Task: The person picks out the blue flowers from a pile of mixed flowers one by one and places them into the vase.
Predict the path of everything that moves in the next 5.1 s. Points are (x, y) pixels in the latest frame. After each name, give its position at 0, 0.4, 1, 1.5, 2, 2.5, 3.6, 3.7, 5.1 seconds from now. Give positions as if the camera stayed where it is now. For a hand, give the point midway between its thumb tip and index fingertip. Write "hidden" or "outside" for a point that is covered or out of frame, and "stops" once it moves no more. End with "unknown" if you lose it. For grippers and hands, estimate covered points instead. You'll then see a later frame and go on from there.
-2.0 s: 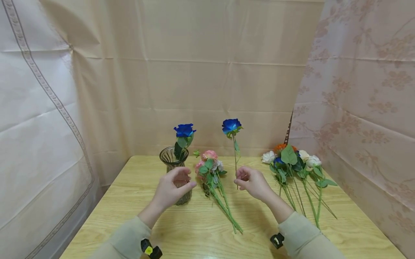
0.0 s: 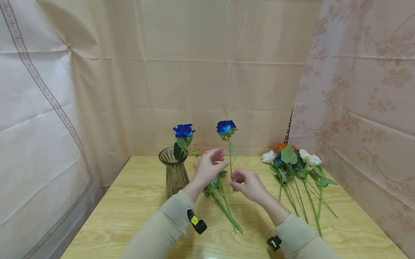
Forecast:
blue rose with small leaves: (230, 147) (227, 148) (226, 148) (221, 145) (214, 140) (205, 135) (170, 117) (168, 115) (154, 115)
left hand: (227, 155) (230, 156) (229, 158) (224, 155) (218, 152) (208, 145) (177, 127) (174, 125) (159, 121)
right hand: (231, 182) (230, 183) (228, 183) (231, 176) (235, 168) (231, 166) (218, 152) (217, 150) (201, 137)

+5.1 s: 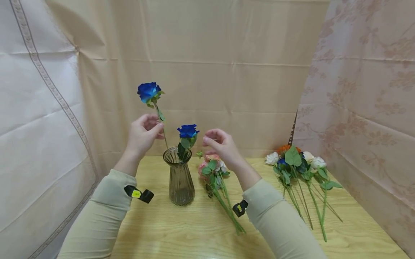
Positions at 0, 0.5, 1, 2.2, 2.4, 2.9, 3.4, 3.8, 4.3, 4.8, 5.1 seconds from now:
blue rose with small leaves: (159, 115) (164, 125) (171, 134) (174, 153) (174, 156) stops
left hand: (164, 121) (168, 131) (173, 142) (173, 151) (172, 149) (167, 146) (165, 152) (167, 159) (173, 165) (177, 168) (179, 169)
right hand: (205, 137) (202, 140) (200, 147) (199, 155) (200, 154) (205, 149) (211, 155) (215, 160) (218, 167) (223, 170) (227, 171)

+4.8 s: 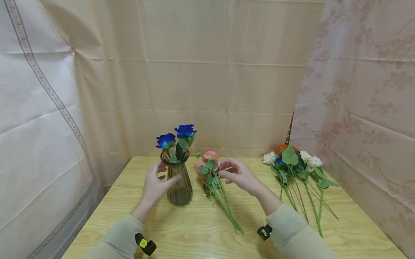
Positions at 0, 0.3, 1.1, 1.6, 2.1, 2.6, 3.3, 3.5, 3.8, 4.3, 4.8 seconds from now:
right hand: (220, 169) (224, 170) (241, 168) (254, 164) (270, 161) (284, 161) (292, 174) (295, 176) (296, 181) (295, 189) (298, 193)

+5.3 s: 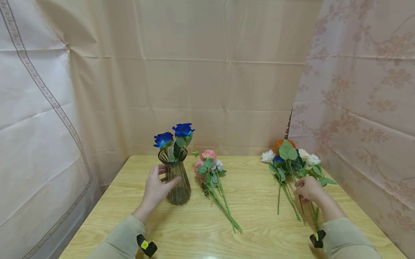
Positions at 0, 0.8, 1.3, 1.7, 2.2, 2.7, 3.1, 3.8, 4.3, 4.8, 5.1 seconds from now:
orange flower: (290, 160) (290, 149) (273, 150) (256, 153) (244, 161) (239, 169) (236, 175) stops
right hand: (296, 188) (293, 176) (278, 176) (262, 180) (251, 187) (248, 194) (246, 194) (253, 175) (260, 166) (271, 161) (280, 164)

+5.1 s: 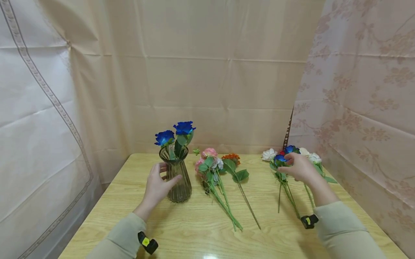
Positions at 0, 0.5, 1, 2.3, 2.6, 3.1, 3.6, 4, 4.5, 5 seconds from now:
blue rose with broad leaves: (283, 173) (283, 173) (283, 173) (283, 173) (285, 172) (284, 171) (282, 165) (280, 159) (275, 151) (271, 146)
right hand: (281, 163) (288, 171) (290, 177) (292, 194) (291, 195) (291, 194) (288, 188) (284, 181) (279, 175) (273, 172)

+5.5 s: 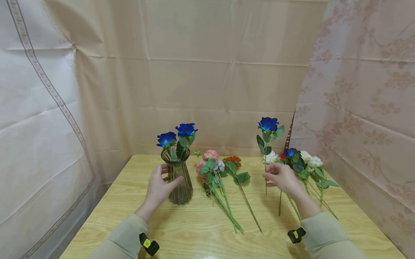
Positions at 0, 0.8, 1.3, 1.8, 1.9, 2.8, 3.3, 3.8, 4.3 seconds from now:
blue rose with broad leaves: (266, 146) (251, 148) (249, 148) (246, 147) (245, 147) (244, 149) (242, 150) (237, 151) (232, 152)
left hand: (178, 171) (177, 171) (178, 171) (175, 171) (175, 172) (198, 177) (211, 173) (223, 169) (232, 166)
right hand: (265, 173) (250, 176) (247, 176) (246, 176) (245, 176) (243, 178) (241, 179) (237, 181) (233, 182)

